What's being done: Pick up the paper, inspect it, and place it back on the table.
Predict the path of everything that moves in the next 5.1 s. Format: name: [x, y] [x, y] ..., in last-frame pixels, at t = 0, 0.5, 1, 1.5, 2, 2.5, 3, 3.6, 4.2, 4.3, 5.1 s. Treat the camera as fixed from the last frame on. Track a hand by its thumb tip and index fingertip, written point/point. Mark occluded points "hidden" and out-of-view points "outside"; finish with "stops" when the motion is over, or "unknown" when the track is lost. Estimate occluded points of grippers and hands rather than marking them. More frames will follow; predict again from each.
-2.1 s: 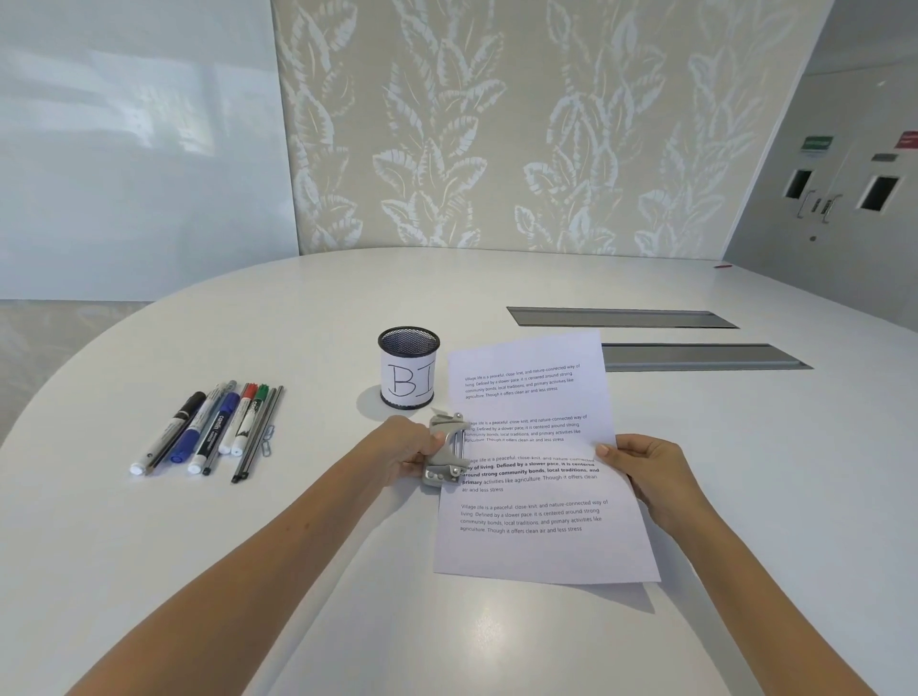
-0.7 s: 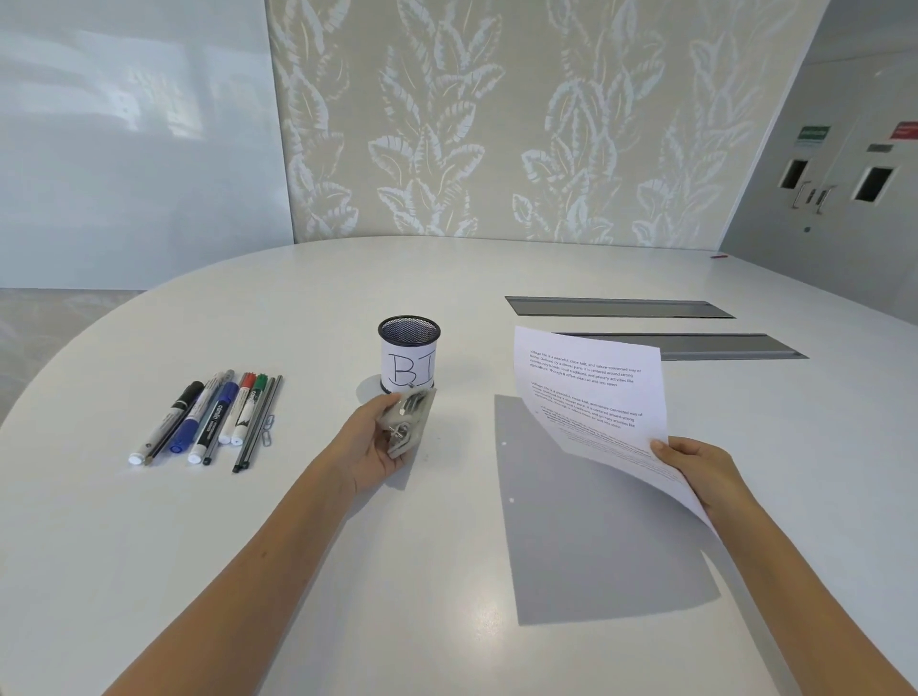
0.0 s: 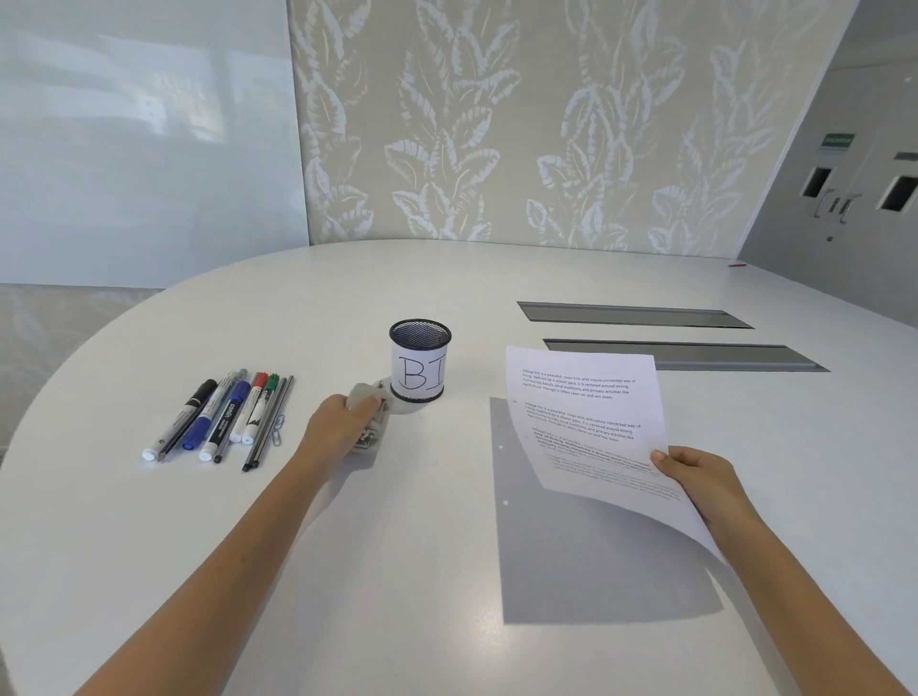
printed white paper sheets: [594, 438] [594, 452] [597, 415] [637, 334] [633, 352] [618, 316] [599, 336] [624, 334] [613, 380] [607, 390] [606, 370]
left hand: [379, 398]/[368, 419] [377, 404]/[359, 417] [436, 368]/[415, 350] [550, 324]/[560, 314] [544, 367]/[559, 365] [533, 295]/[475, 239] [523, 302]/[527, 300] [535, 332]/[541, 324] [536, 392]/[538, 380] [530, 408]/[534, 396] [520, 343]/[526, 339]
right hand: [653, 454]/[646, 455] [659, 455]/[653, 456] [675, 409]/[666, 406] [731, 361]/[722, 358] [688, 401]/[679, 395] [708, 369]/[703, 363] [721, 305]/[722, 306] [724, 355]/[720, 343] [682, 414]/[684, 402] [672, 429]/[674, 419] [686, 326]/[696, 336]

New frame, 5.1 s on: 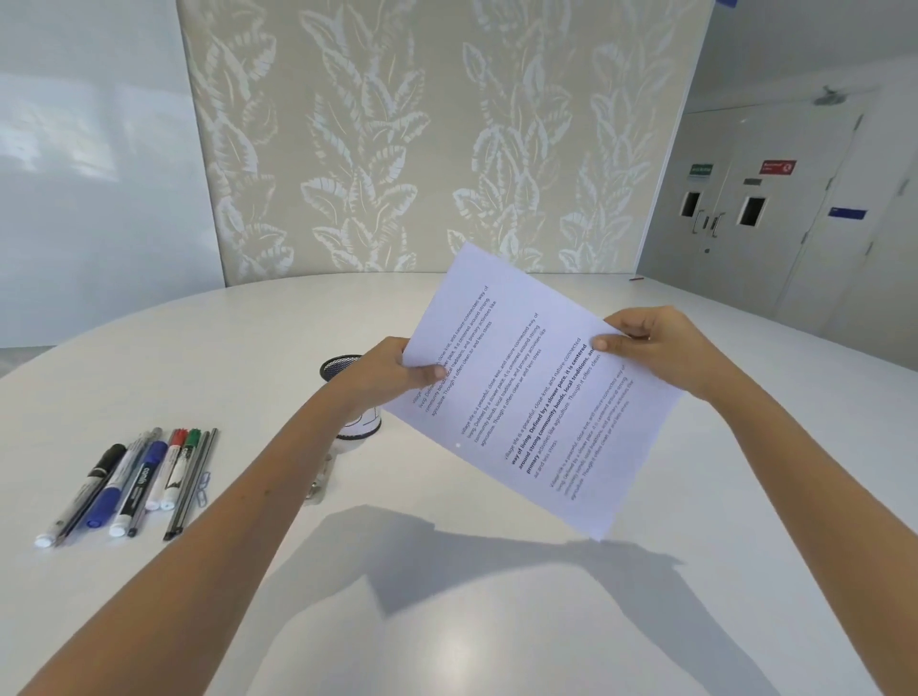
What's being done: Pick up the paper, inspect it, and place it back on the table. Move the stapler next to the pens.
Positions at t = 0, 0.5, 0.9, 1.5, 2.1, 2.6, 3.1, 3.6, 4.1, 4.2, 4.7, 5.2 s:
printed white paper sheets: [528, 387] [536, 382] [549, 436] [592, 447] [594, 440] stops
grey metal hole punch: [318, 481] [318, 481] [318, 481] [318, 481] [318, 481] [318, 481] [318, 481] [318, 481] [312, 472] [309, 472] [297, 406] [275, 413]
left hand: [448, 371]/[454, 366] [424, 388]/[412, 384] [480, 453]/[482, 452] [531, 448]/[522, 438] [539, 438]/[526, 444] [537, 438]/[535, 434] [541, 440]/[534, 455] [412, 445]/[417, 430] [312, 449]/[291, 455] [310, 450]/[287, 459] [300, 422]/[318, 413] [289, 420]/[312, 406]
right hand: [588, 342]/[599, 349] [605, 366]/[604, 367] [613, 425]/[614, 428] [640, 442]/[640, 428] [645, 439]/[659, 452] [645, 435]/[635, 436] [644, 415]/[638, 407] [499, 454]/[488, 436] [447, 469]/[440, 460] [448, 468]/[442, 463] [448, 472]/[441, 474] [448, 471]/[438, 476]

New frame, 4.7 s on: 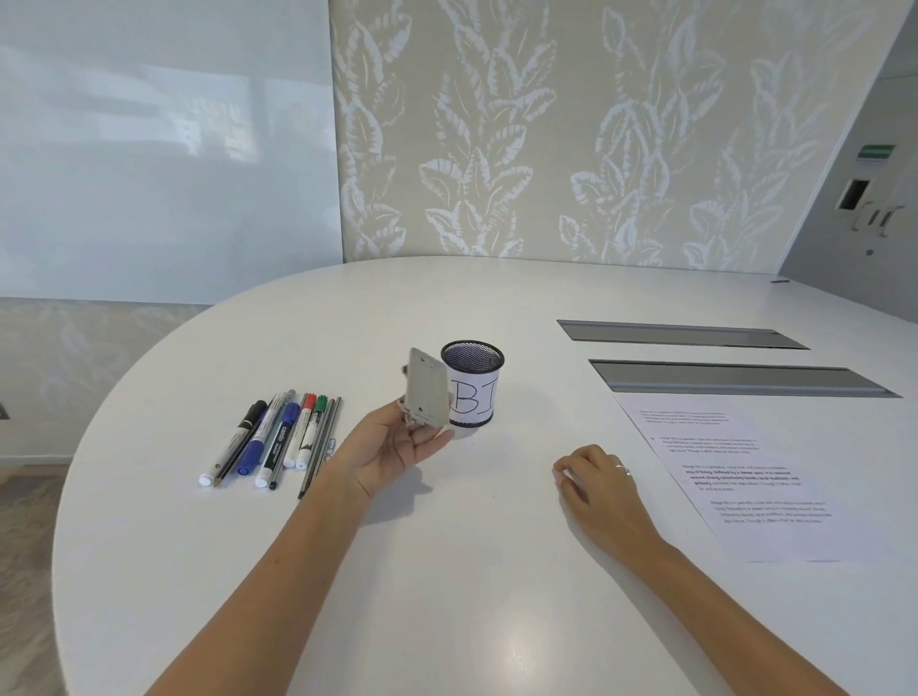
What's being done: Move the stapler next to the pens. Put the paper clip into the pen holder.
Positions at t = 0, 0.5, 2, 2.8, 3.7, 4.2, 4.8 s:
grey metal hole punch: [426, 389] [410, 394] [377, 445] stops
left hand: [427, 405]/[443, 398] [423, 403]/[441, 390] [421, 430]/[421, 402] [437, 474]/[440, 462] [448, 480]/[447, 471] [451, 477]/[449, 468] [451, 476]/[452, 460]
right hand: [568, 478]/[557, 479] [570, 478]/[554, 481] [537, 450]/[508, 448] [520, 473]/[487, 466] [513, 500]/[484, 493] [512, 480]/[496, 487] [516, 368]/[516, 365]

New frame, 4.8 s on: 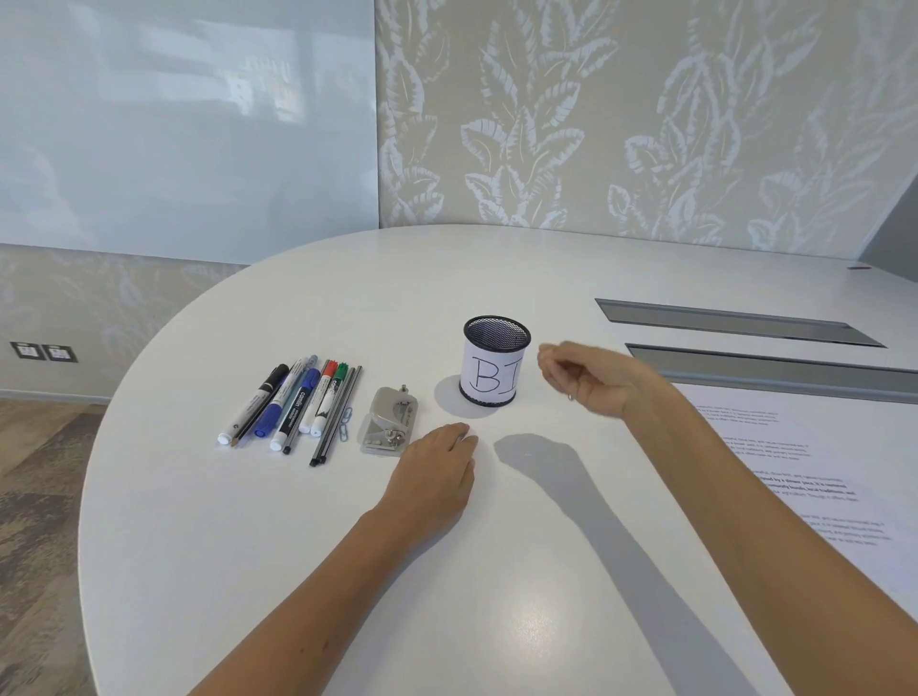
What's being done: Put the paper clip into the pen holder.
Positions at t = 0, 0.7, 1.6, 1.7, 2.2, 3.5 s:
right hand: [542, 350]/[541, 346] [511, 316]/[494, 321] [544, 459]/[526, 459] [543, 464]/[522, 463] [538, 457]/[520, 465] [503, 318]/[491, 322]

